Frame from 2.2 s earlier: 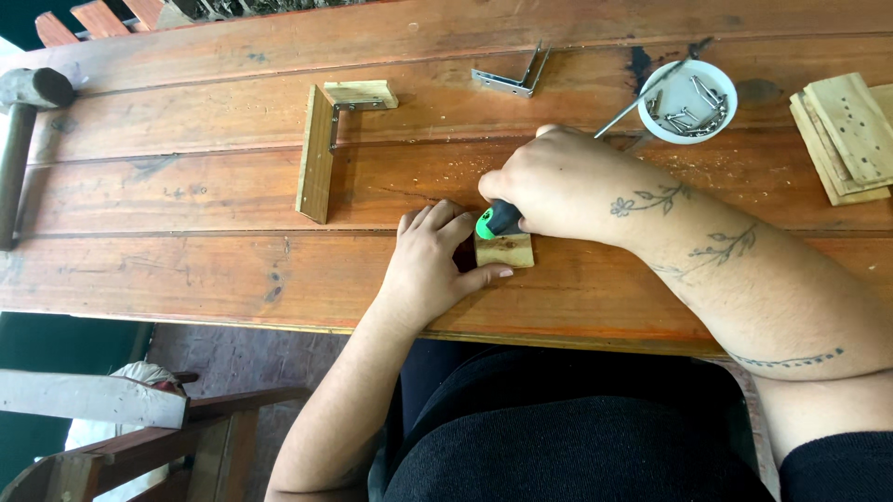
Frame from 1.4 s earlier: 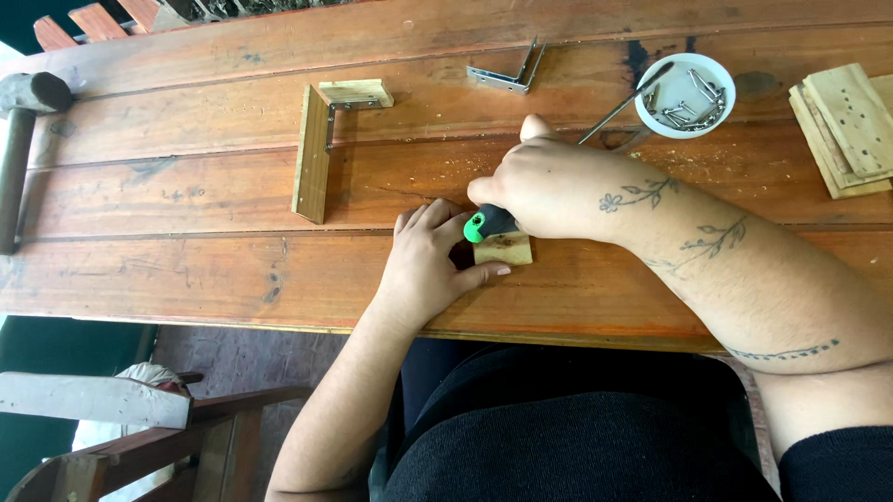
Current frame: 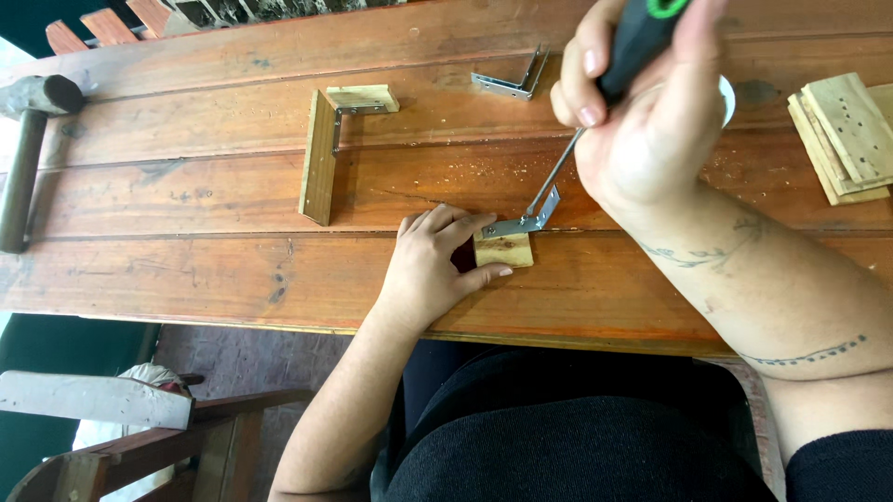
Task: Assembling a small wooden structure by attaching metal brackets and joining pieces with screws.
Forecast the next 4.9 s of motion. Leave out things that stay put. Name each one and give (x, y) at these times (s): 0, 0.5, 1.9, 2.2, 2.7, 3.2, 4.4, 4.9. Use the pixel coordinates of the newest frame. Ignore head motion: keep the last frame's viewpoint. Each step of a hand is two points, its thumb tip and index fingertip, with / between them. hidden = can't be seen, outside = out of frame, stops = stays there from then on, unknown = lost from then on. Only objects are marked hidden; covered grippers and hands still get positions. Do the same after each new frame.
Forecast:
green and black screwdriver: (614, 81) (593, 95) (608, 78) (596, 75) (659, 44) (504, 138) (497, 204) (497, 204)
metal corner bracket: (530, 223) (530, 223) (529, 223) (531, 225) (527, 221) (525, 226) (508, 229) (528, 225)
small silver screw: (520, 220) (520, 220) (520, 217) (522, 220) (519, 218) (519, 218) (518, 219) (528, 168)
right hand: (712, 8)/(604, 66) (652, 19)/(620, 10) (711, 7)/(583, 35) outside/(575, 15) outside (498, 155)/(481, 111) (526, 206)/(529, 217) (539, 166)/(540, 167)

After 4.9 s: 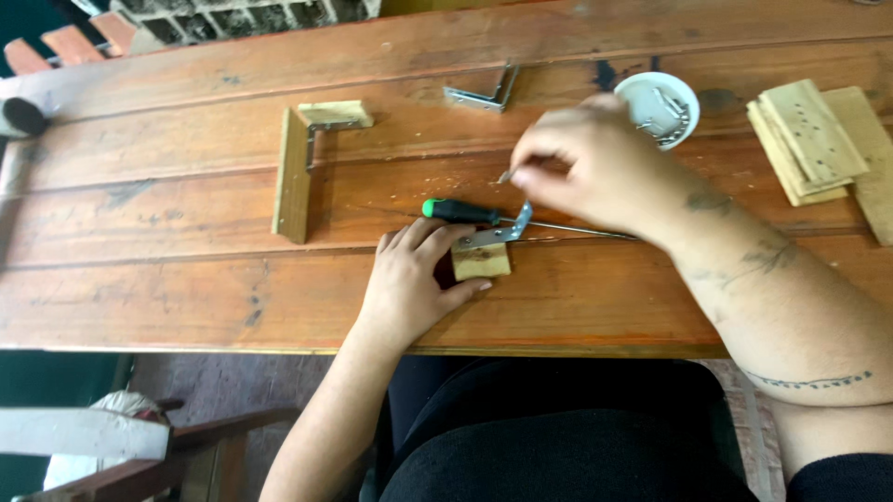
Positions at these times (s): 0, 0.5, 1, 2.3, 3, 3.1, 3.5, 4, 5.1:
green and black screwdriver: (479, 215) (479, 215) (450, 209) (511, 123) (467, 145) (484, 121) (435, 159) (434, 159) (441, 149)
small silver screw: (504, 177) (608, 104) hidden hidden hidden hidden hidden hidden hidden
small silver screw: (467, 241) (467, 241) (467, 241) (447, 243) (439, 257) (441, 256) (434, 256) (436, 256) (441, 254)
right hand: (514, 175)/(515, 176) (605, 101)/(613, 97) (460, 227)/(448, 200) (487, 96)/(497, 44) (472, 87)/(425, 93) (497, 53)/(458, 48) (422, 74)/(355, 94) (426, 76)/(359, 103) (434, 116)/(418, 92)

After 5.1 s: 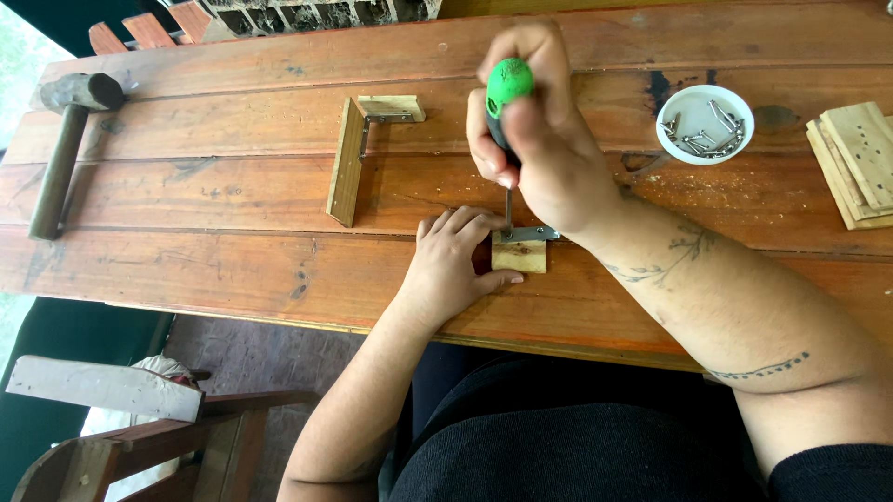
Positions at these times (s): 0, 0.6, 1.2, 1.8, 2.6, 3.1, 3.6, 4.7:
green and black screwdriver: (504, 142) (502, 152) (493, 155) (486, 153) (526, 153) (526, 128) (511, 136) (499, 123)
small wooden block: (519, 254) (521, 255) (522, 255) (520, 257) (521, 255) (533, 233) stops
metal corner bracket: (543, 233) (541, 232) (540, 233) (543, 232) (545, 231) (551, 211) stops
small silver screw: (508, 233) (507, 232) (509, 232) (504, 234) (515, 234) (524, 213) (520, 216) (517, 217)
left hand: (523, 280)/(504, 225) (507, 252)/(501, 231) (509, 253)/(501, 230) (511, 253)/(499, 232) (522, 281)/(509, 222) (535, 260)/(513, 205) (530, 251)/(510, 207) (531, 250)/(508, 211)
right hand: (514, 106)/(491, 86) (504, 110)/(499, 93) (504, 99)/(443, 110) (476, 107)/(418, 59) (537, 109)/(502, 87) (527, 73)/(499, 79) (496, 99)/(493, 28) (513, 65)/(446, 53)

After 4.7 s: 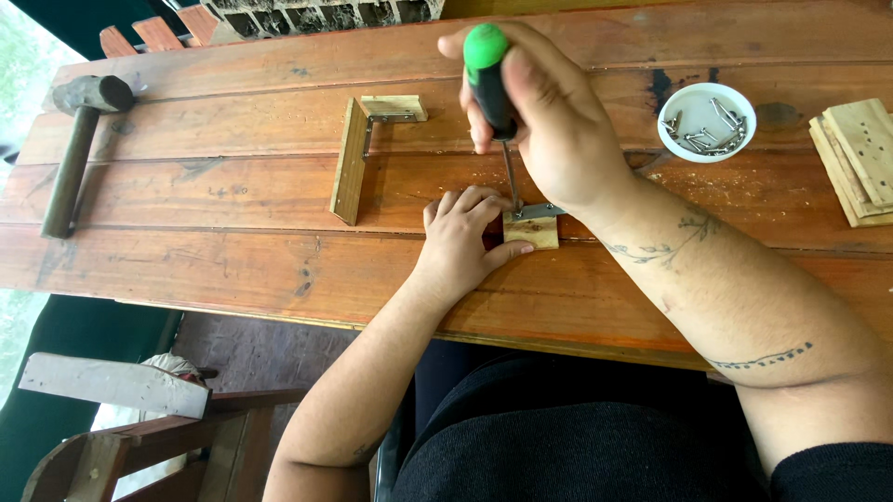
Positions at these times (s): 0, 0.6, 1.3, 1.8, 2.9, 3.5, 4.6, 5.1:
green and black screwdriver: (500, 119) (521, 124) (684, 24) (607, 181) (607, 198) stops
small wooden block: (532, 231) (532, 231) (541, 229) (538, 230) (538, 230) (538, 230) (538, 230) (541, 250)
metal corner bracket: (548, 209) (553, 207) (562, 204) (558, 200) (550, 206) (572, 216) (552, 99) (548, 100)
small silver screw: (518, 212) (521, 210) hidden hidden (551, 194) (682, 115) hidden hidden
left hand: (534, 248)/(511, 208) (533, 249)/(514, 208) (514, 217)/(532, 205) (519, 215)/(523, 213) (550, 193)/(538, 190) (565, 238)/(561, 216) (555, 110)/(547, 99) (530, 127)/(520, 100)
right hand: (512, 61)/(447, 51) (544, 68)/(459, 33) outside (622, 177)/(621, 162) (554, 200)/(557, 177) (692, 111)/(694, 104) (540, 267)/(547, 228) (527, 291)/(521, 254)

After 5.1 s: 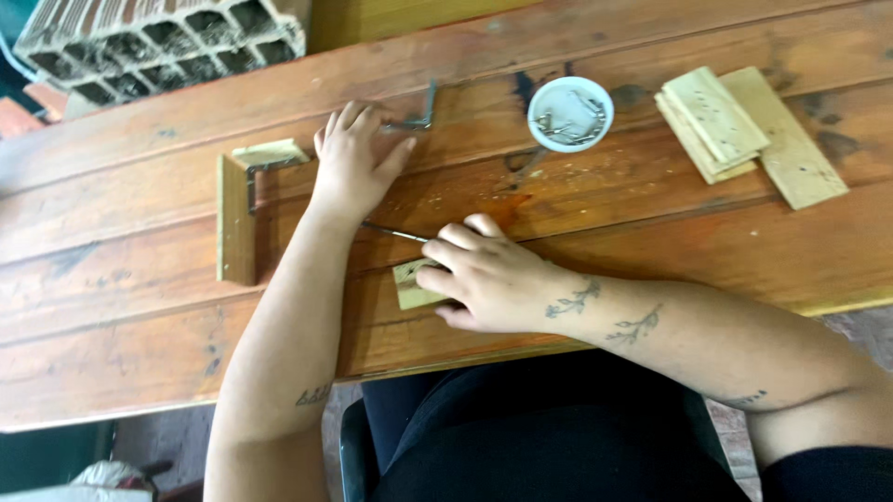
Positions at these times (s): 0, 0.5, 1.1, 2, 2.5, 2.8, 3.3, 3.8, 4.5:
green and black screwdriver: (430, 241) (430, 241) (430, 241) (487, 257) (549, 231) (589, 208) (578, 163) (472, 85) (455, 120)
small wooden block: (419, 283) (530, 232) (777, 192) (728, 212) stops
L-shaped wooden assembly with bracket: (241, 201) (241, 201) (241, 201) (231, 201) (267, 210) (380, 245) (384, 183) (422, 167) (388, 197)
left hand: (411, 150)/(395, 126) (434, 156)/(427, 150) (441, 148)/(435, 156) (227, 260)/(170, 228) (186, 248)/(185, 213) (293, 238)/(321, 209) (381, 155)/(350, 82) (411, 171)/(416, 112) (384, 167)/(384, 116)
right hand: (443, 311)/(427, 277) (527, 253)/(518, 218) (739, 220)/(743, 190) (527, 269)/(522, 243) (605, 212)/(617, 180) (656, 159)/(643, 137) (631, 121)/(628, 92) outside (473, 41)/(472, 47)

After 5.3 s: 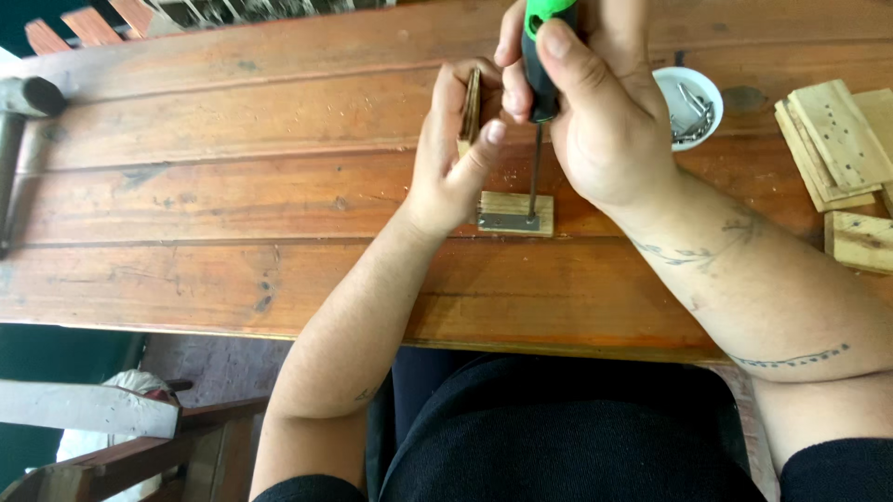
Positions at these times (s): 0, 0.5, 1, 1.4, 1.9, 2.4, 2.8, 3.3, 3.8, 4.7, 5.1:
green and black screwdriver: (541, 98) (554, 77) (561, 78) (557, 75) (568, 66) (577, 55) (585, 51) (569, 56) (537, 69) (569, 60) (574, 62)
L-shaped wooden assembly with bracket: (476, 160) (477, 142) (482, 139) (483, 141) (484, 143) (488, 143) (483, 140) (476, 141) (481, 142) (475, 144) (474, 143)
left hand: (505, 122)/(504, 88) (508, 86)/(494, 66) (518, 96)/(503, 63) (517, 100)/(500, 67) (521, 104)/(504, 71) (526, 104)/(510, 68) (516, 99)/(502, 64) (504, 93)/(490, 65) (509, 101)/(493, 66) (498, 101)/(489, 66) (497, 102)/(487, 66)
right hand: (548, 34)/outside outside/(535, 44) outside outside outside/(548, 37) outside/(556, 28) outside/(566, 13) outside outside outside outside

